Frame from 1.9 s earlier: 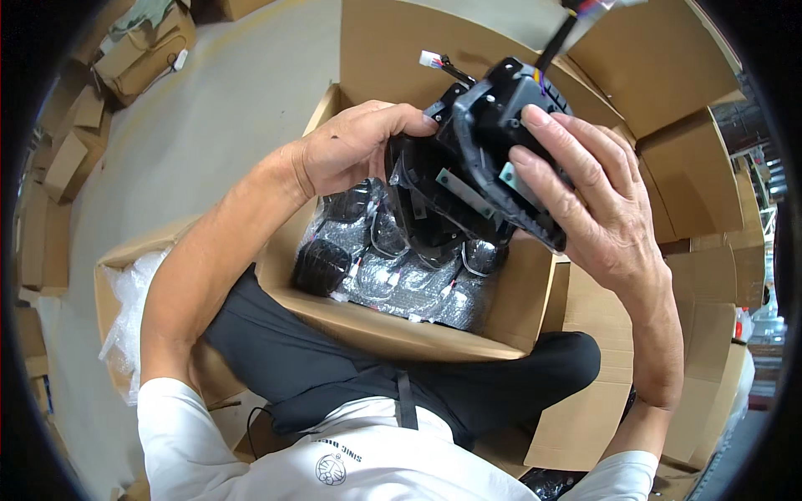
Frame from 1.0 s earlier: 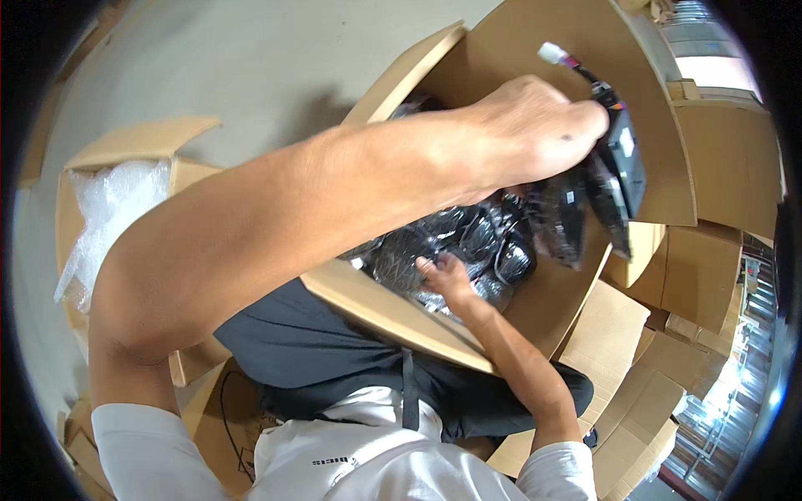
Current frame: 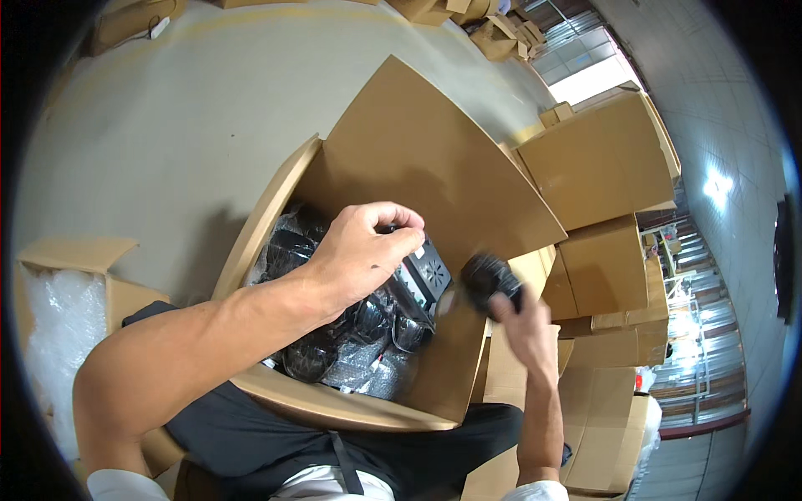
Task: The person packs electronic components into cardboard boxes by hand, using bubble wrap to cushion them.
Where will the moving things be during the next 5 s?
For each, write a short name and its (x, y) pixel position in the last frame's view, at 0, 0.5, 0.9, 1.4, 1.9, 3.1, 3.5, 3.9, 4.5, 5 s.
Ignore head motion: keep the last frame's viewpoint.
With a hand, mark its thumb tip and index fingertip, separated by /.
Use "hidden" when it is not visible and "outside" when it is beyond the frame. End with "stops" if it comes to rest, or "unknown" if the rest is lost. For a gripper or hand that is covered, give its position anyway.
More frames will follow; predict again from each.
black electronic module with cable: (489, 283) (373, 370) (356, 373) (362, 373) stops
black electronic module with cable: (422, 276) (420, 270) (406, 273) (407, 283) (406, 383) (396, 381) stops
clear bubble wrap sheet: (63, 338) (63, 338) (63, 338) (63, 338) (63, 338) (61, 369) hidden (38, 260) (654, 357) (588, 405)
left hand: (424, 234)/(426, 235) (427, 204)/(426, 212) (408, 229)/(406, 234) (407, 216)/(405, 246) (435, 260)/(396, 266) (100, 359)/(87, 359) unknown
right hand: (496, 301)/(508, 287) (393, 358)/(383, 355) (373, 366)/(369, 367) (401, 325)/(452, 270) (415, 366)/(412, 363) (385, 382)/(386, 350) outside outside (529, 255)/(518, 213) (652, 321)/(629, 263)

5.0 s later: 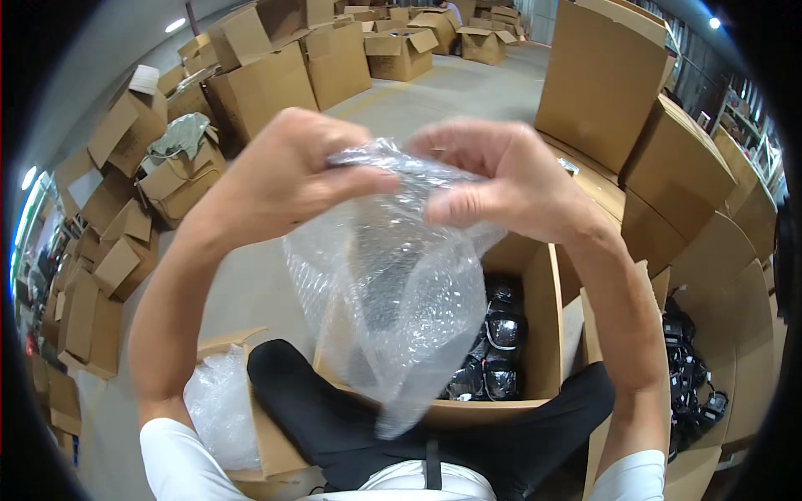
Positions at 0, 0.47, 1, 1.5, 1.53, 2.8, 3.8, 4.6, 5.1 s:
clear bubble wrap sheet: (395, 276) (438, 201) (450, 331) (438, 308) (437, 309) (452, 333) (441, 332) stops
left hand: (382, 198)/(367, 179) (323, 176)/(310, 169) (357, 291)/(360, 288) (360, 335)/(358, 334) (360, 340)/(358, 337) (454, 379)/(450, 361) (469, 418)/(473, 402) (476, 417)/(477, 398) (484, 423)/(477, 404)
right hand: (423, 193)/(413, 174) (597, 172)/(595, 160) (545, 306)/(544, 304) (517, 338)/(519, 338) (517, 342)/(519, 342) (595, 280)/(589, 262) (650, 438)/(656, 432) (645, 409)/(655, 404) (650, 394)/(646, 393)

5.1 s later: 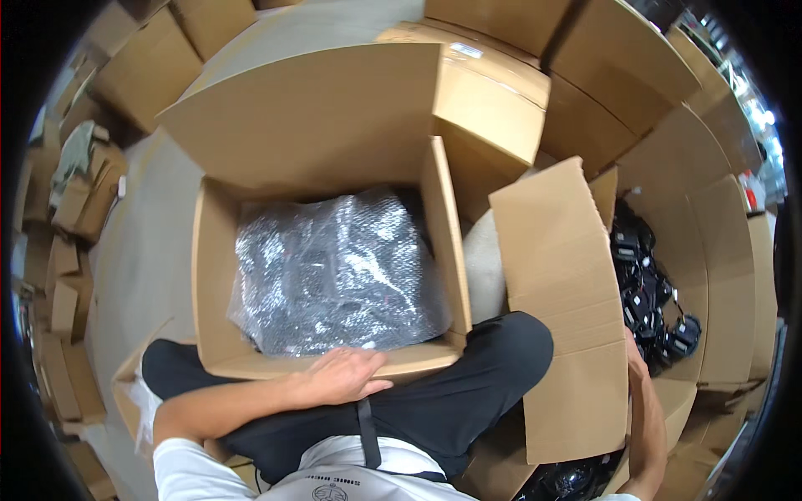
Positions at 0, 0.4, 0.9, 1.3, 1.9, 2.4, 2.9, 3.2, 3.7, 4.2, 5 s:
clear bubble wrap sheet: (336, 276) (335, 276) (341, 279) (343, 278) (338, 279) (348, 276) (324, 290) stops
black electronic module with cable: hidden (658, 368) (661, 363) (660, 359) (660, 358) (660, 373) (543, 318) (376, 230) (334, 280) (305, 316) (262, 223)
black electronic module with cable: hidden hidden hidden hidden hidden hidden (573, 290) (421, 259) (274, 253) (279, 333) (187, 322)
black electronic module with cable: hidden (680, 301) (692, 303) (691, 307) (686, 298) (688, 306) (461, 198) (243, 220) (235, 354) (221, 378) (151, 369)
left hand: (388, 386)/(380, 361) (414, 280)/(402, 258) (399, 226)/(394, 222) (387, 223)/(389, 219) (336, 237)/(325, 204) (404, 256)/(398, 223) (491, 269)/(487, 130) (243, 201)/(253, 189) (230, 288)/(248, 219) (237, 279)/(264, 282) (122, 281)/(130, 270)
right hand: (607, 326)/(602, 323) (696, 307)/(693, 309) (708, 312)/(713, 297) (700, 314)/(708, 298) (700, 310)/(708, 295) (702, 315)/(712, 293) (539, 212)/(563, 146) (328, 51)/(356, 58) (197, 183)/(212, 201) (174, 214)/(203, 188) (278, 247)/(272, 161)

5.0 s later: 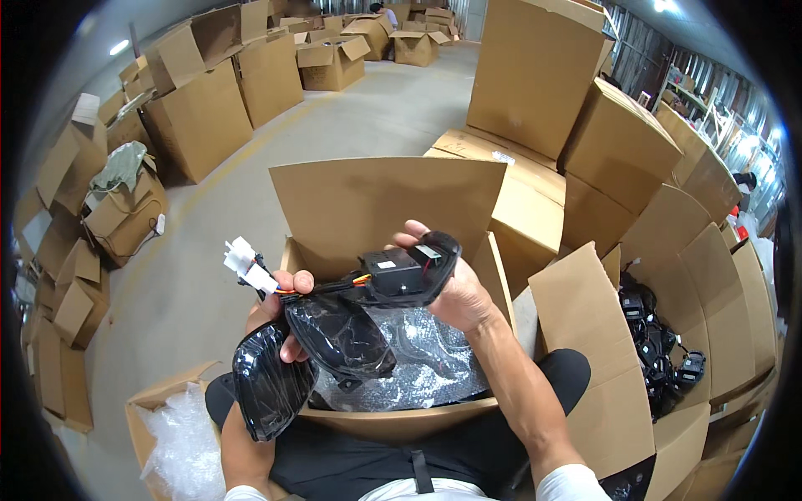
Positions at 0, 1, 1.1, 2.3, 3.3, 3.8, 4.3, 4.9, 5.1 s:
black electronic module with cable: (407, 272) (333, 299) stops
black electronic module with cable: (341, 336) (255, 294) (253, 294) (366, 295) (371, 291) stops
black electronic module with cable: (269, 380) (267, 359) (264, 359) (304, 361) (425, 296) (414, 286) stops
left hand: (264, 290)/(286, 281) (198, 277)/(220, 280) (197, 278)/(219, 280) (264, 282)/(278, 286) (374, 361)/(378, 309) (364, 389)/(359, 364) (404, 429)/(405, 409) (408, 434)/(407, 414) (412, 438)/(416, 417)
right hand: (438, 284)/(407, 231) (325, 290)/(344, 276) (322, 293)/(341, 278) (368, 282)/(386, 271) (414, 281)/(429, 269) (446, 280)/(451, 262) (633, 313)/(638, 320) (598, 321)/(606, 327) (596, 329)/(611, 326)

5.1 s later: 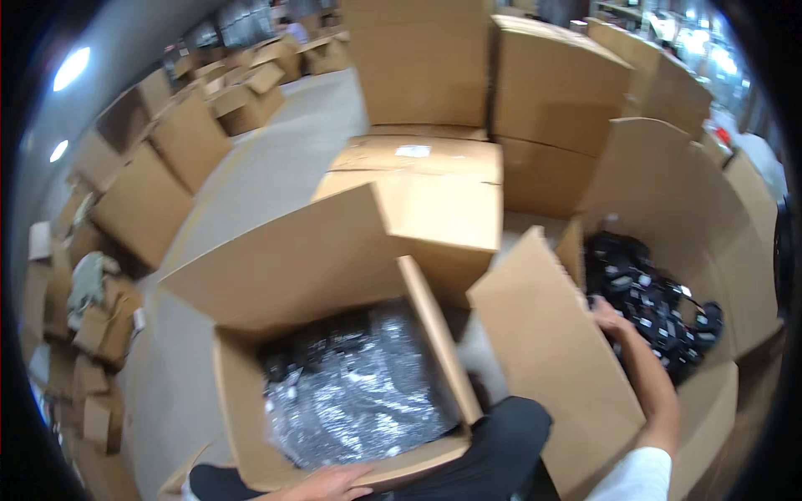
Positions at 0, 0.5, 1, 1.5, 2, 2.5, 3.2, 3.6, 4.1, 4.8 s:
black electronic module with cable: hidden hidden hidden hidden hidden (615, 342) (315, 409) (226, 399) (368, 304) (399, 317)
black electronic module with cable: hidden hidden hidden hidden (625, 319) (705, 248) (298, 390) (202, 373) (198, 362) (210, 362)
left hand: (375, 496)/(379, 471) (368, 492)/(371, 469) (368, 491)/(372, 467) (367, 491)/(368, 470) (370, 489)/(371, 466) (441, 440)/(424, 370) (298, 383)/(317, 369) (225, 367)/(242, 359) (193, 354)/(207, 357) (209, 355)/(223, 358)
right hand: (575, 316)/(596, 300) (579, 320)/(588, 316) (585, 357)/(582, 343) (565, 342)/(563, 336) (634, 297)/(629, 307) (731, 203)/(680, 183) (281, 356)/(297, 283) (267, 393)/(213, 346) (385, 278)/(381, 282) (400, 324)/(420, 311)

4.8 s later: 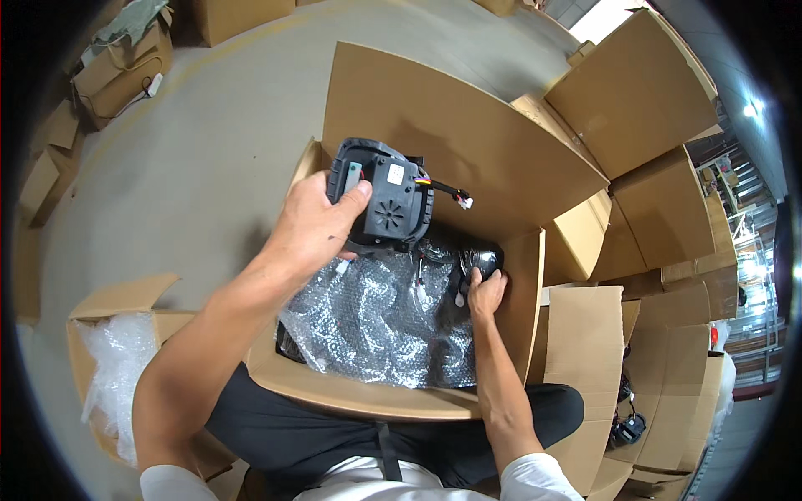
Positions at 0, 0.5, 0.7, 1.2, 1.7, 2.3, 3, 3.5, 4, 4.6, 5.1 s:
black electronic module with cable: (382, 198) (374, 209) (335, 274) (323, 277) (312, 280) stops
bunch of black wired modules: hidden hidden hidden hidden hidden hidden (605, 360) (661, 370) (580, 355) (420, 383) (431, 328)
left hand: (365, 182)/(364, 196) (385, 169)/(363, 196) (360, 144)/(331, 151) (384, 202)/(359, 202) (359, 235)/(351, 217) (409, 417)/(411, 393) (417, 423)/(411, 397) (421, 422)/(418, 396) (548, 325)/(560, 327) (381, 344)/(410, 343) (350, 335)/(396, 306)
right hand: (475, 268)/(495, 270) (368, 227)/(386, 205) (336, 243)/(333, 242) (321, 302)/(347, 296) (287, 361)/(282, 353) (644, 333)/(643, 325) (594, 372)/(605, 359) (650, 373)/(668, 366) (566, 397)/(569, 387) (398, 389)/(392, 358) (530, 400)/(517, 336)

